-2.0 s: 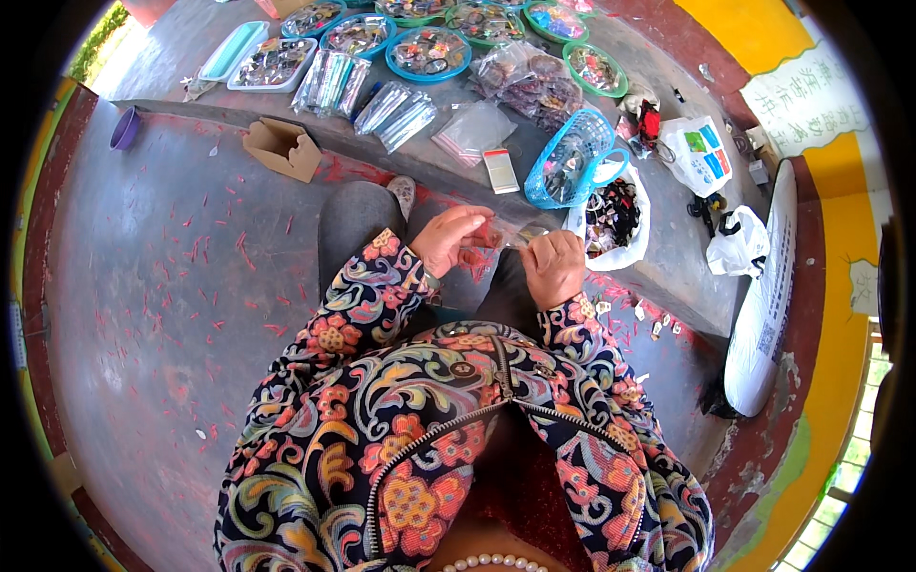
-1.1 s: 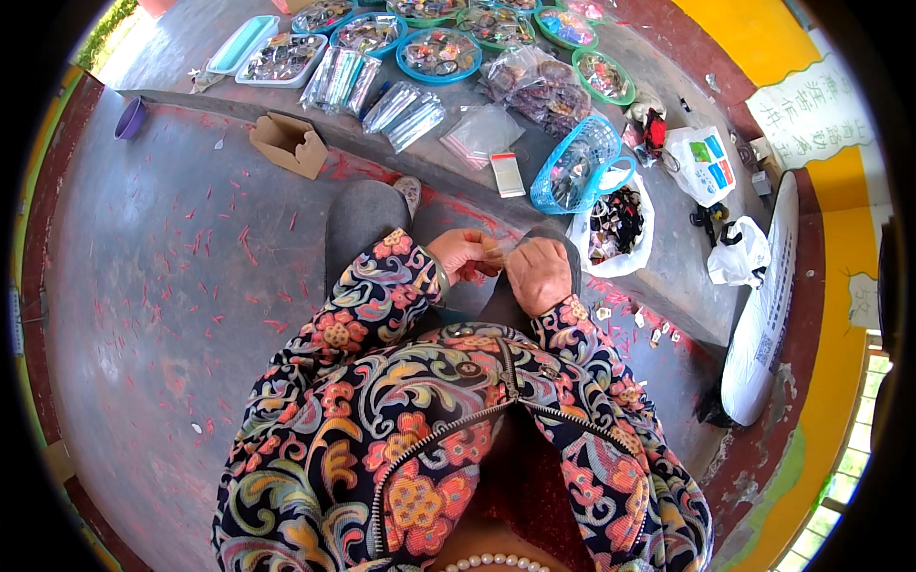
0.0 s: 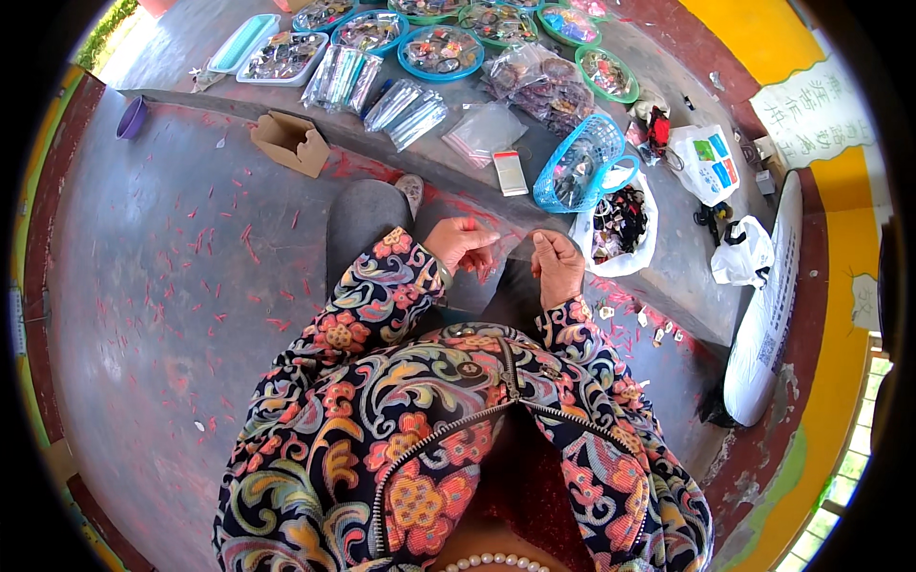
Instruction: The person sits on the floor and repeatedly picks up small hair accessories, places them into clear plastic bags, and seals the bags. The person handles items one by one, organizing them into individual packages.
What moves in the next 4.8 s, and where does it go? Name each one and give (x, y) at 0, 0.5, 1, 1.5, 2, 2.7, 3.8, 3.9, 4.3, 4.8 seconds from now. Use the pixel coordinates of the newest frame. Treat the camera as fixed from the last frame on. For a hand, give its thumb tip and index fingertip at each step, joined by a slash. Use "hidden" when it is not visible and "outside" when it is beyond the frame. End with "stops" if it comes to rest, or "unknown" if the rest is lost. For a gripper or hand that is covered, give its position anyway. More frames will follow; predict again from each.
small clear plastic bag with red strip: (490, 266) (481, 275) (483, 271) (498, 235) (504, 251) (497, 255) (497, 246) (500, 248) stops
left hand: (494, 235)/(490, 241) (492, 258)/(491, 250) (490, 259)/(490, 255) (482, 212)/(481, 203) (492, 234)/(501, 238) (493, 236)/(498, 212) (495, 235)/(497, 235) (497, 237)/(499, 237) (495, 241)/(496, 243) (504, 243)/(505, 245)
right hand: (539, 236)/(534, 236) (505, 274)/(498, 262) (498, 288)/(497, 278) (533, 238)/(519, 241) (527, 254)/(504, 245) (515, 258)/(510, 245) (599, 247)/(600, 238) (611, 247)/(614, 241) (626, 234)/(638, 227) (615, 236)/(618, 235)

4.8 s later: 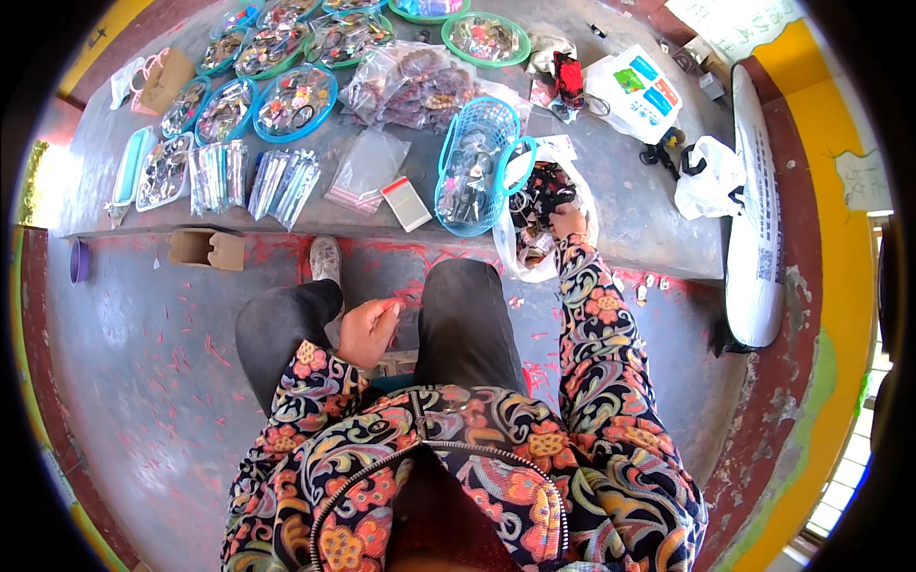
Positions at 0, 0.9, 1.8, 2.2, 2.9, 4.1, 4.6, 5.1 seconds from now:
small clear plastic bag with red strip: (399, 312) (402, 312) (410, 325) (410, 318) (412, 323) (400, 338) (378, 339) (384, 340)
black hair tie with pale charm: hidden hidden hidden hidden hidden (448, 303) (396, 336) (406, 329)
black hair accessory with card tag: hidden (555, 234) (468, 283) (545, 251) hidden hidden hidden hidden
left hand: (395, 309)/(400, 307) (393, 310)/(398, 306) (397, 321)/(407, 318) (397, 319)/(405, 317) (400, 322)/(405, 322) (391, 336)/(410, 330) (377, 341)/(393, 336) (386, 342)/(402, 342)
right hand: (552, 215)/(556, 211) (568, 213)/(562, 202) (483, 277)/(489, 278) (553, 245)/(548, 236) (508, 210)/(511, 205) (462, 307)/(471, 300) (411, 333)/(404, 319) (407, 333)/(405, 325)

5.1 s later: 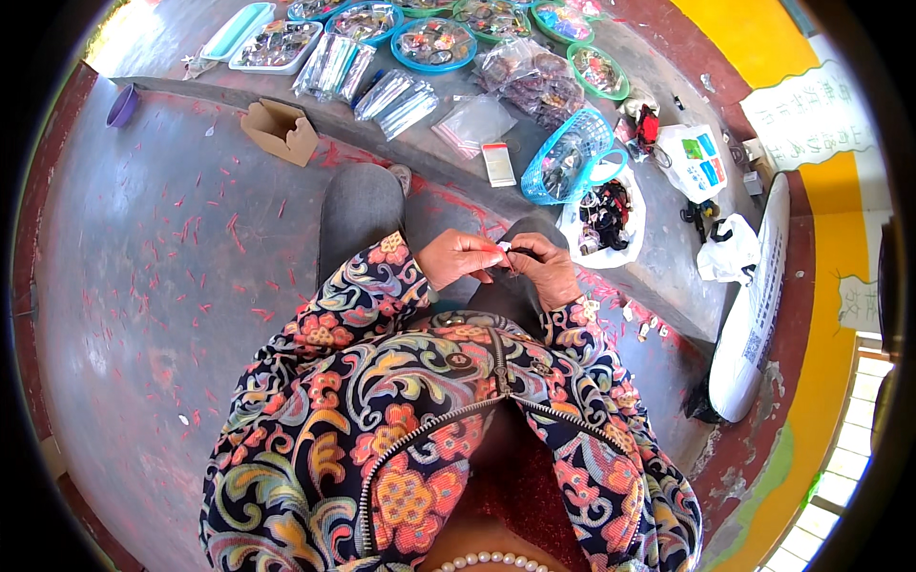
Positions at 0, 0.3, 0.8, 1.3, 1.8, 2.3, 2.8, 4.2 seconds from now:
small clear plastic bag with red strip: (491, 255) (492, 253) (481, 232) (481, 246) (479, 249) (486, 254) (487, 266) (481, 269)
black hair tie with pale charm: (515, 252) (517, 250) (537, 246) (502, 221) (499, 231) (497, 243) (511, 253) (508, 244)
left hand: (495, 255)/(506, 262) (492, 251)/(504, 257) (479, 234)/(482, 236) (484, 226)/(480, 233) (479, 227)/(485, 222) (486, 248)/(497, 239) (490, 256)/(495, 258) (492, 260)/(493, 256)
right hand: (513, 256)/(511, 249) (515, 254)/(516, 245) (542, 242)/(542, 238) (497, 222)/(500, 222) (495, 229)/(496, 226) (499, 244)/(498, 239) (507, 245)/(503, 237) (511, 247)/(508, 231)

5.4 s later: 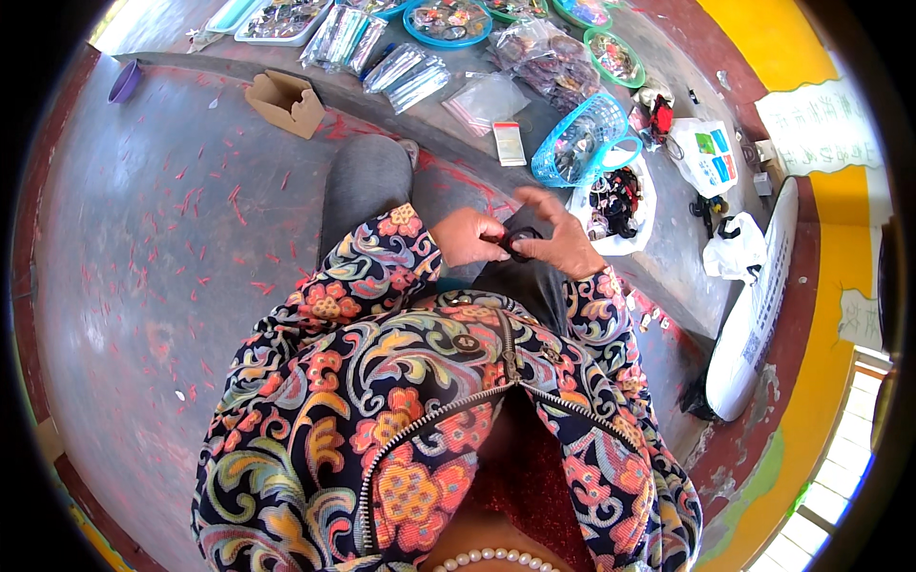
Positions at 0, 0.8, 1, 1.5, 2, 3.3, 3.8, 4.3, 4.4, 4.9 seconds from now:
small clear plastic bag with red strip: (498, 247) (495, 239) (496, 239) (498, 242) (499, 241) (490, 244) (488, 244) (490, 242) (498, 245) (493, 229)
black hair tie with pale charm: (517, 243) (508, 228) (512, 229) (516, 235) (520, 231) (504, 240) (508, 241) (513, 240) (514, 240) (506, 210)
left hand: (501, 254)/(500, 248) (497, 239)/(502, 230) (499, 239)/(504, 229) (502, 228)/(513, 231) (503, 227)/(517, 229) (498, 221)/(511, 226) (501, 216)/(512, 224) (502, 217)/(517, 217) (506, 224)/(519, 220) (489, 203)/(500, 199)
right hand: (525, 242)/(526, 200) (520, 230)/(516, 221) (515, 229)/(515, 222) (518, 232)/(519, 224) (524, 225)/(527, 218) (509, 235)/(508, 229) (510, 234)/(510, 220) (511, 229)/(520, 214) (512, 231)/(520, 217) (527, 225)/(525, 221)

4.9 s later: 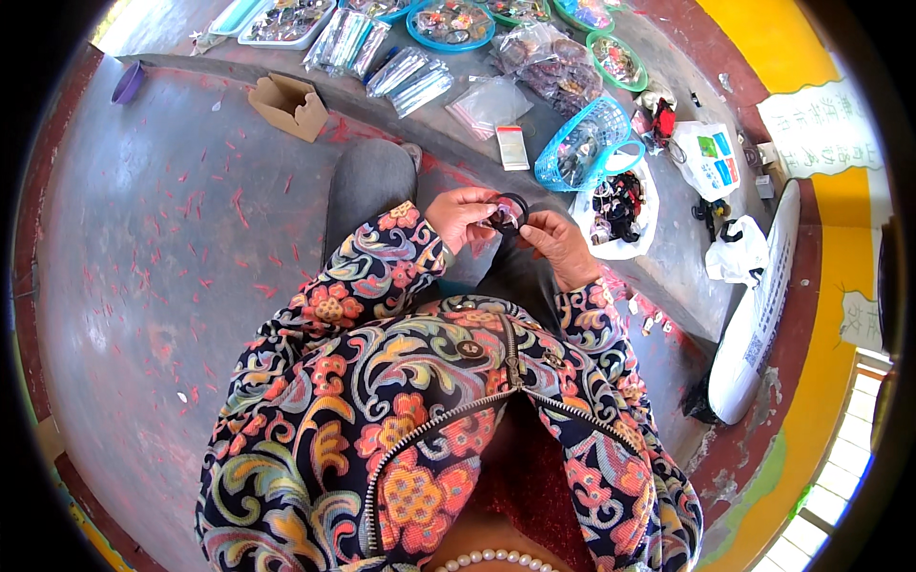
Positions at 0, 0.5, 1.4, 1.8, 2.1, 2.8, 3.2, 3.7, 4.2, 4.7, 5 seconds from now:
black hair tie with pale charm: (507, 213) (502, 219) (502, 234) (504, 213) (511, 213) (508, 218) (504, 218) (505, 220) (508, 224) (512, 230) (515, 233)
left hand: (490, 206)/(501, 201) (496, 215)/(501, 211) (497, 229)/(503, 228) (493, 216)/(499, 217) (496, 220)/(503, 222) (500, 225)/(503, 224) (503, 225)/(509, 221) (504, 231)/(509, 225) (505, 239)/(516, 209) (500, 251)/(520, 205) (501, 248)/(513, 200)
right hand: (528, 228)/(526, 223) (519, 232)/(511, 215) (520, 250)/(514, 242) (506, 239)/(505, 231) (515, 234)/(516, 246) (510, 238)/(516, 251) (517, 233)/(521, 245) (516, 231)/(520, 239) (514, 232)/(513, 225) (515, 237)/(514, 225) (513, 241)/(509, 229)

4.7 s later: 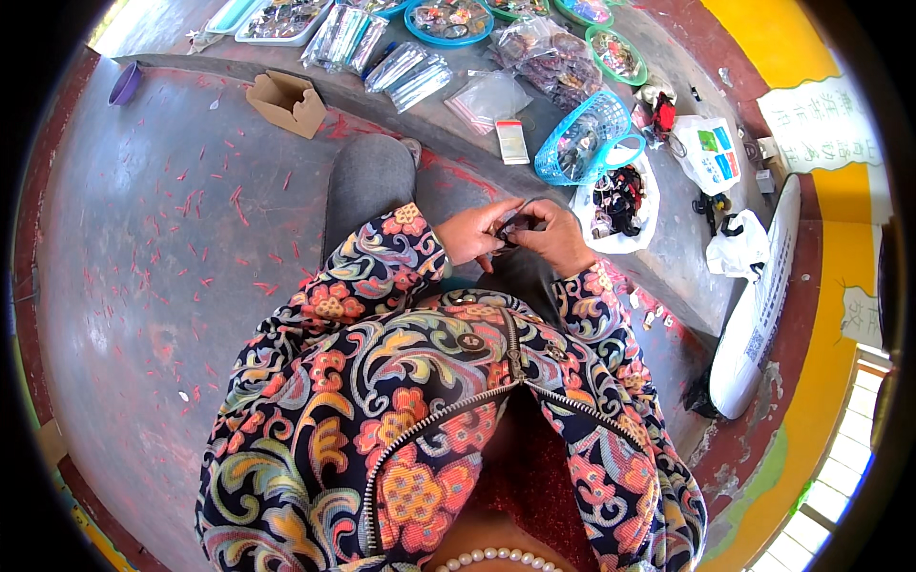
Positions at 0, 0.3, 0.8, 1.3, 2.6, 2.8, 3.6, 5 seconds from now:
small clear plastic bag with red strip: (508, 232) (509, 232) (529, 209) (545, 189) (539, 196) (523, 194) (521, 208) (537, 196)
black hair tie with pale charm: (512, 226) (515, 229) (541, 214) (559, 198) (560, 224) (548, 220) (539, 222) (551, 208)
left hand: (501, 247)/(520, 201) (501, 244)/(513, 196) (490, 198)/(489, 179) (534, 207)/(525, 196) (547, 223)/(535, 222) (530, 219)/(519, 221) (523, 228)/(511, 228) (535, 201)/(537, 217)
right hand: (515, 233)/(514, 221) (514, 238)/(509, 225) (541, 208)/(541, 203) (552, 200)/(558, 192) (552, 221)/(553, 219) (543, 222)/(539, 221) (530, 230)/(536, 230) (559, 209)/(552, 206)

